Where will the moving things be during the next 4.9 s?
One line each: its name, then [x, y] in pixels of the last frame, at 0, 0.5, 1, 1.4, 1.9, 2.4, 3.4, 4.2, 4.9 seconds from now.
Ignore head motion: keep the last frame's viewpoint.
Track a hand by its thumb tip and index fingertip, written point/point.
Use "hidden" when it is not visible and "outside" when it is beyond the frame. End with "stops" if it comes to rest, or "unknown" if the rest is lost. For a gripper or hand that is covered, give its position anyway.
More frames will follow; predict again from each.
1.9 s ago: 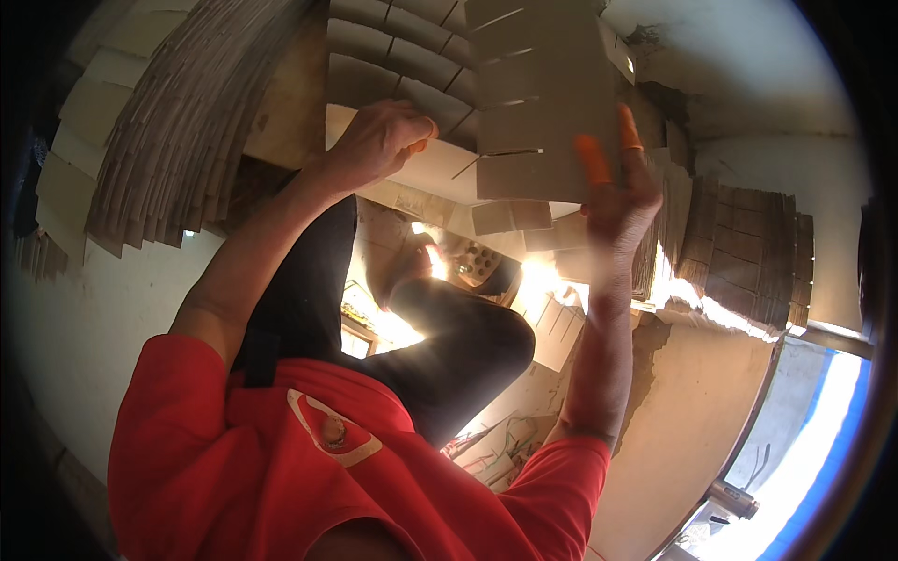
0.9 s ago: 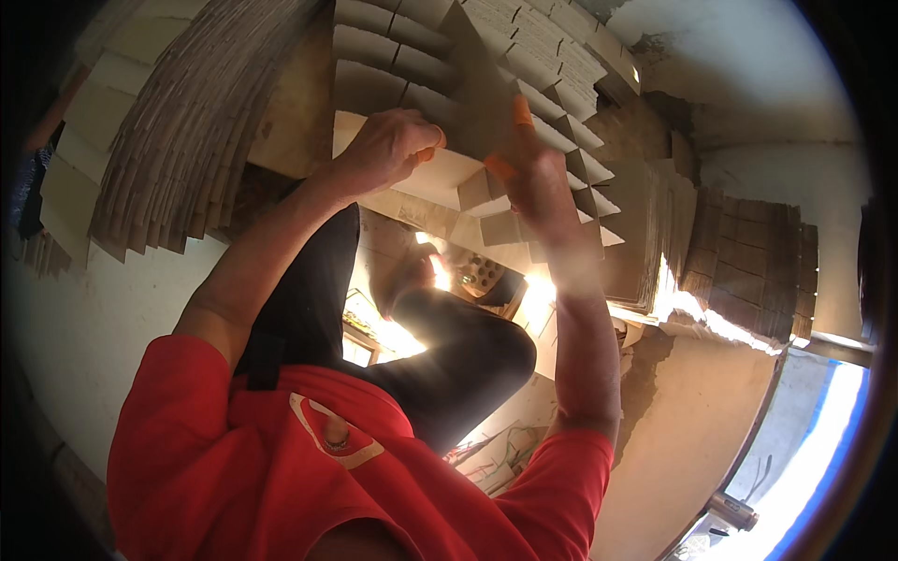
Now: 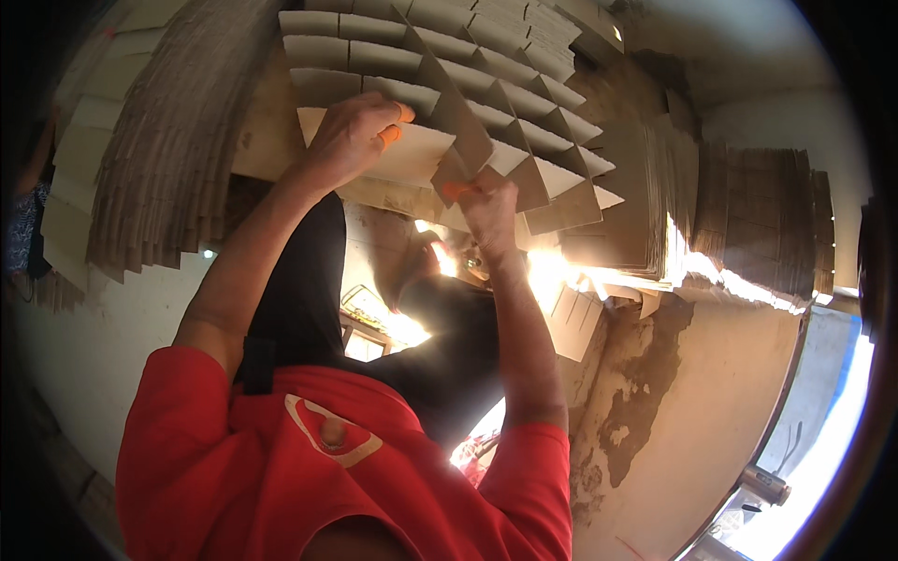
cardboard divider grid: [449, 112] [432, 114] [437, 106] [437, 106] [401, 95] [382, 90] [383, 95] [407, 102] [426, 95]
short slotted cardboard sheet: [452, 112] [440, 155] [446, 162] [446, 162] [446, 162] [446, 162] [446, 162] [446, 162] [453, 126]
short slotted cardboard sheet: hidden hidden [638, 196] [679, 156] [464, 12] [432, 13] [415, 27] [383, 52] [398, 102]
left hand: [398, 134]/[412, 110] [441, 178]/[476, 123] [443, 222]/[447, 192] [400, 200]/[415, 175] [370, 109]/[380, 77] [360, 104]/[372, 97] [371, 107]/[376, 96] [332, 36]/[337, 24] [357, 98]/[376, 29]
right hand: [450, 189]/[460, 190] [633, 212]/[659, 204] [644, 237]/[666, 225] [696, 230]/[706, 226] [559, 83]/[562, 43] [518, 70]/[526, 23] [499, 85]/[495, 37] [441, 92]/[434, 74] [529, 77]/[561, 45]

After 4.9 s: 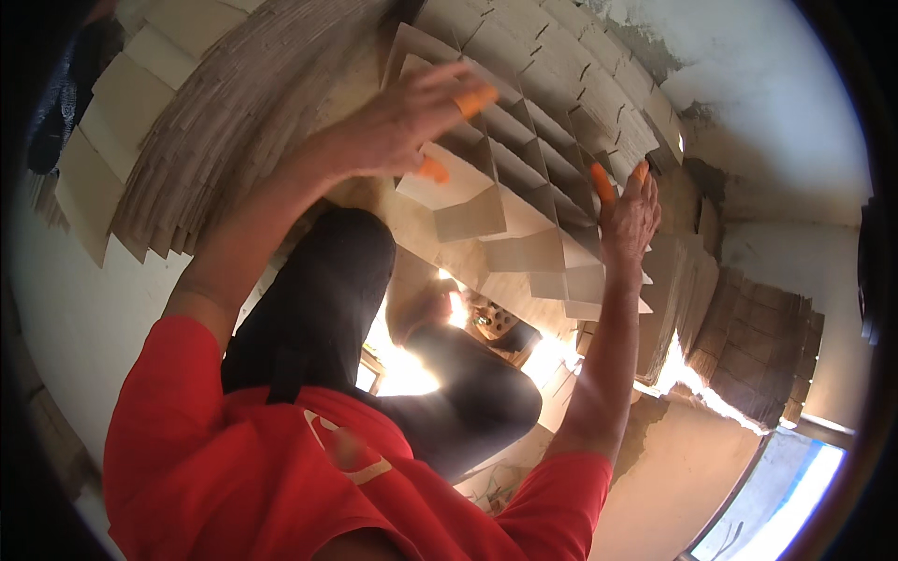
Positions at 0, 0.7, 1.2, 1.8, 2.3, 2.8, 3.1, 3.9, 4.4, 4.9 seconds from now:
cardboard divider grid: [512, 175] outside [171, 47] [180, 61] hidden hidden hidden hidden hidden hidden
short slotted cardboard sheet: hidden [642, 326] [627, 280] [727, 274] [692, 219] [679, 210] [678, 215] [650, 210] [663, 197] [671, 196]
long slotted cardboard strip: hidden hidden [527, 173] [527, 173] [575, 127] [590, 151] [577, 168] [590, 245] [567, 244] [571, 259]
long slotted cardboard strip: hidden hidden hidden hidden hidden [594, 125] [594, 125] [594, 125] [532, 101] [535, 122]
left hand: [444, 152]/[492, 92] [375, 21]/outside [215, 57]/[213, 39] [462, 136]/[476, 105] [565, 120]/[584, 104] [554, 152]/[561, 153] [554, 175]/[561, 178] [563, 272]/[573, 263] [565, 111]/[582, 103] [566, 144]/[569, 146]
right hand: [601, 179]/[640, 159] [683, 293]/[717, 279] [647, 316]/[665, 312] [703, 321]/[713, 321] [675, 286]/[692, 285] [664, 262]/[704, 260] [660, 270]/[704, 264] [613, 272]/[648, 256] [614, 269]/[658, 264] [623, 280]/[663, 274]

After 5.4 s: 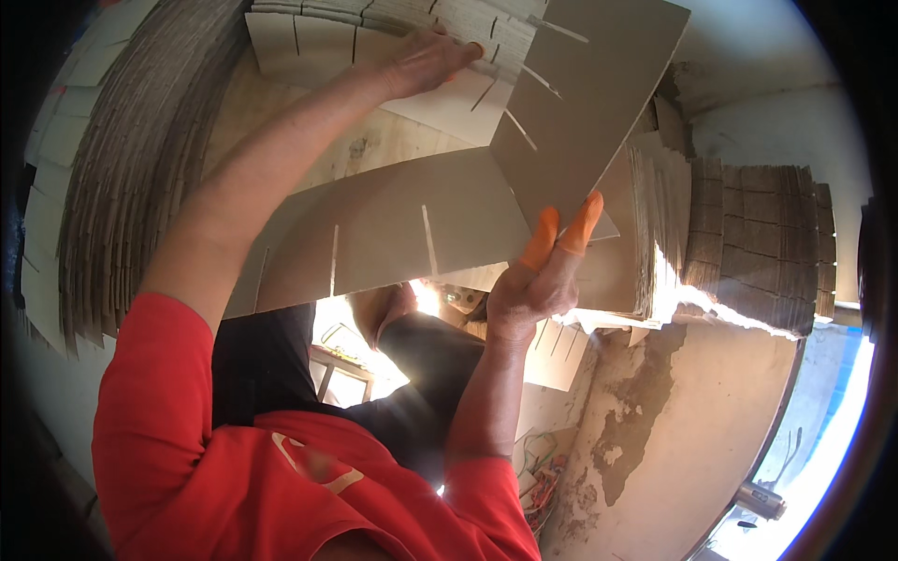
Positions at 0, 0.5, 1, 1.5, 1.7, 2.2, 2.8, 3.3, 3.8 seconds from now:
short slotted cardboard sheet: [586, 105] [569, 104] [554, 124] [544, 127] [534, 110] [545, 114] [553, 126] [546, 136] [530, 123]
long slotted cardboard strip: [407, 222] [400, 237] [407, 238] [402, 226] [392, 239] [400, 260] [403, 277] [403, 263] [394, 259]
long slotted cardboard strip: [386, 70] [387, 91] [402, 119] [413, 171] [398, 181] [406, 200] [405, 220] [412, 218] [400, 217]
long slotted cardboard strip: hidden [396, 53] [396, 53] [396, 53] [384, 65] [378, 67] [380, 78] [405, 106] [408, 157]
long slotted cardboard strip: hidden hidden hidden hidden hidden hidden [394, 44] [394, 44] [392, 66]
left hand: [448, 64]/[466, 62] [448, 106]/[456, 111] [467, 149]/[479, 149] [474, 163]/[480, 121] [450, 68]/[464, 36] [448, 69]/[462, 67] [446, 85]/[466, 89] [477, 133]/[487, 134] [456, 66]/[463, 37]
right hand: [548, 222]/[596, 200] [540, 226]/[586, 198] [529, 235]/[565, 198] [510, 233]/[548, 200] [508, 220]/[544, 193] [515, 229]/[557, 202] [520, 242]/[562, 215] [513, 244]/[555, 205] [505, 248]/[544, 209]

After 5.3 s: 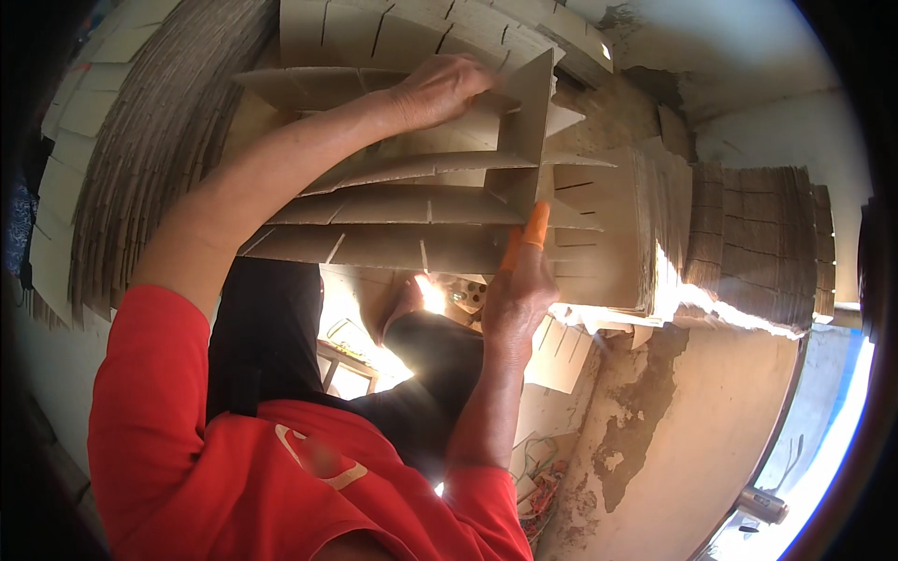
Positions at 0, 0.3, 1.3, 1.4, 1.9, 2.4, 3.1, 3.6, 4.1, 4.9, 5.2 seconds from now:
short slotted cardboard sheet: [522, 147] [526, 155] [528, 193] [533, 221] stops
long slotted cardboard strip: [400, 245] [405, 248] [415, 216] [415, 218] [415, 218] [415, 218] [412, 218] [413, 216] [405, 218] stops
long slotted cardboard strip: [410, 205] [412, 207] [422, 174] stops
long slotted cardboard strip: [418, 164] [421, 171] [428, 151] [425, 152] [425, 152] [423, 129] [406, 128] stops
long slotted cardboard strip: [393, 88] [397, 97] [423, 109] [394, 91] stops
short slotted cardboard sheet: hidden hidden [607, 230] [607, 230] [607, 222] [622, 219] [628, 212] [695, 160] [535, 164] [503, 161] [473, 153]
left hand: [468, 93]/[475, 90] [469, 106]/[475, 101] [449, 111]/[457, 84] [403, 114]/[412, 81] [330, 146]/[336, 111] [347, 99]/[347, 91] [362, 184]/[371, 155] [383, 201]/[393, 175] [391, 209]/[397, 194] stops
right hand: [517, 255]/[548, 204] [521, 252]/[545, 212] [549, 226]/[544, 196] [579, 226]/[580, 206] [629, 260]/[648, 261] [671, 256]/[667, 256] [680, 239]/[671, 242] [711, 230]/[728, 223] [596, 211]/[637, 154] [560, 206]/[587, 153] [513, 213]/[531, 151]

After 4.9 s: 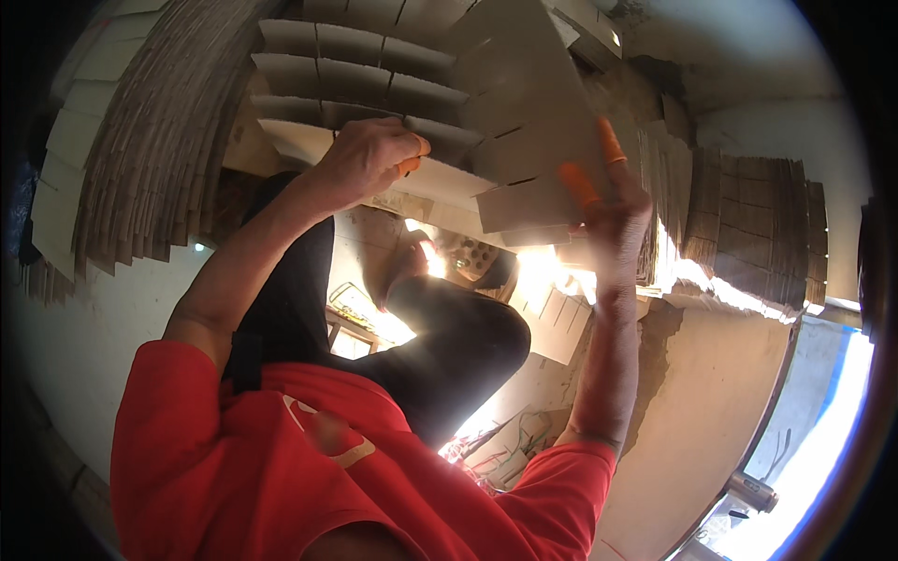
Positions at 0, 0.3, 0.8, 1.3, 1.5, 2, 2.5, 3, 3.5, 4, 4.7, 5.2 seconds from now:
long slotted cardboard strip: [421, 175] [421, 176] [428, 174] [435, 173] [433, 173] [405, 168] [401, 172] [399, 169] [398, 164] [432, 169] [435, 170] [368, 161]
short slotted cardboard sheet: [530, 119] [499, 113] [481, 138] [475, 208] stops
short slotted cardboard sheet: hidden hidden [612, 196] [608, 194] [632, 186] [567, 113] [472, 82] [453, 80] [413, 84] [415, 187] stops
short slotted cardboard sheet: hidden hidden hidden hidden hidden hidden hidden hidden hidden [623, 189] [674, 142] [381, 42]
left hand: [415, 161]/[423, 149] [417, 160]/[424, 149] [415, 159]/[423, 147] [385, 155]/[397, 126] [379, 153]/[389, 124] [387, 155]/[390, 140] [390, 157]/[391, 149] [385, 151]/[387, 148] [384, 145]/[389, 143] [381, 145]/[395, 119] [316, 130]/[324, 90] [324, 131]/[327, 116]
right hand: [576, 165]/[601, 122] [530, 173]/[549, 118] [503, 200]/[505, 150] [623, 214]/[647, 204] [642, 212]/[663, 214] [631, 124]/[669, 77] [522, 86]/[541, 27] [474, 71]/[477, 20] [411, 113]/[434, 97] [546, 148]/[553, 125] [683, 203]/[704, 208] [477, 72]/[513, 2]

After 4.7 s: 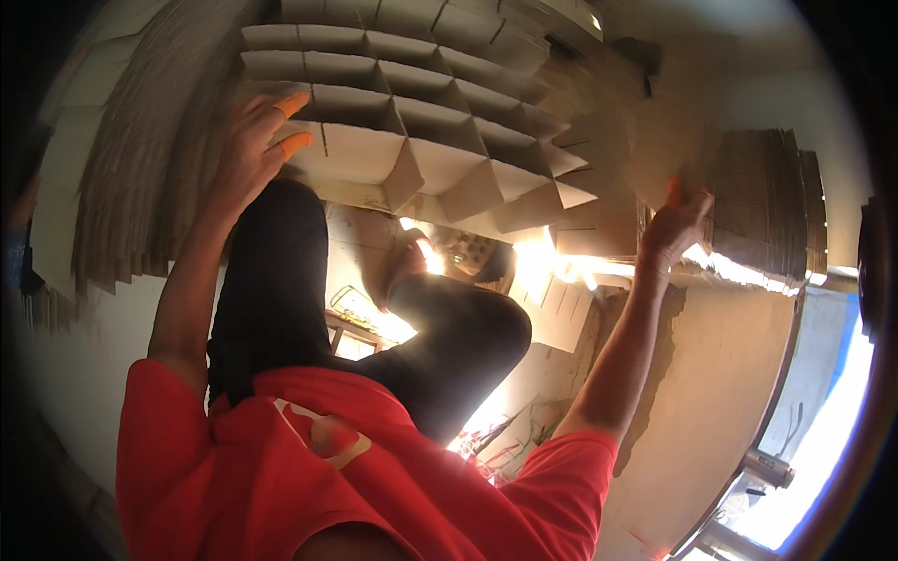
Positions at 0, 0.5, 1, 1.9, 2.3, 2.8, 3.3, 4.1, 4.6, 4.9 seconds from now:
short slotted cardboard sheet: [536, 171] [536, 171] [536, 171] [536, 171] [536, 171] [534, 210] hidden hidden hidden hidden
long slotted cardboard strip: [421, 165] [355, 162] [371, 172] [374, 170] [370, 185] [402, 147] hidden hidden hidden hidden
long slotted cardboard strip: [421, 119] [421, 119] [421, 119] [421, 119] [421, 119] [391, 108] hidden hidden hidden hidden
long slotted cardboard strip: [414, 81] [414, 81] [414, 81] [414, 81] [414, 81] [390, 75] hidden hidden hidden hidden
short slotted cardboard sheet: [659, 119] [348, 43] [298, 42] [286, 72] [308, 98] [336, 120] hidden hidden hidden hidden
short slotted cardboard sheet: hidden hidden [596, 180] [596, 180] [596, 180] [596, 180] [596, 180] [596, 180] [617, 166] [663, 114]
left hand: [301, 136]/[305, 96] [310, 136]/[311, 122] [312, 133]/[309, 123] [316, 129]/[316, 119] [320, 129]/[320, 117] [329, 104]/[350, 48] [361, 61]/[370, 46] [119, 85]/[121, 67] [315, 26]/outside [445, 34]/[458, 8]
right hand: [675, 181]/[697, 184] [449, 64]/outside [391, 58]/outside [348, 103]/[344, 37] [355, 135]/[339, 109] [473, 86]/[504, 74] [497, 128]/[503, 103] [616, 206]/[636, 195] [642, 197]/[655, 203] [667, 182]/[675, 191]

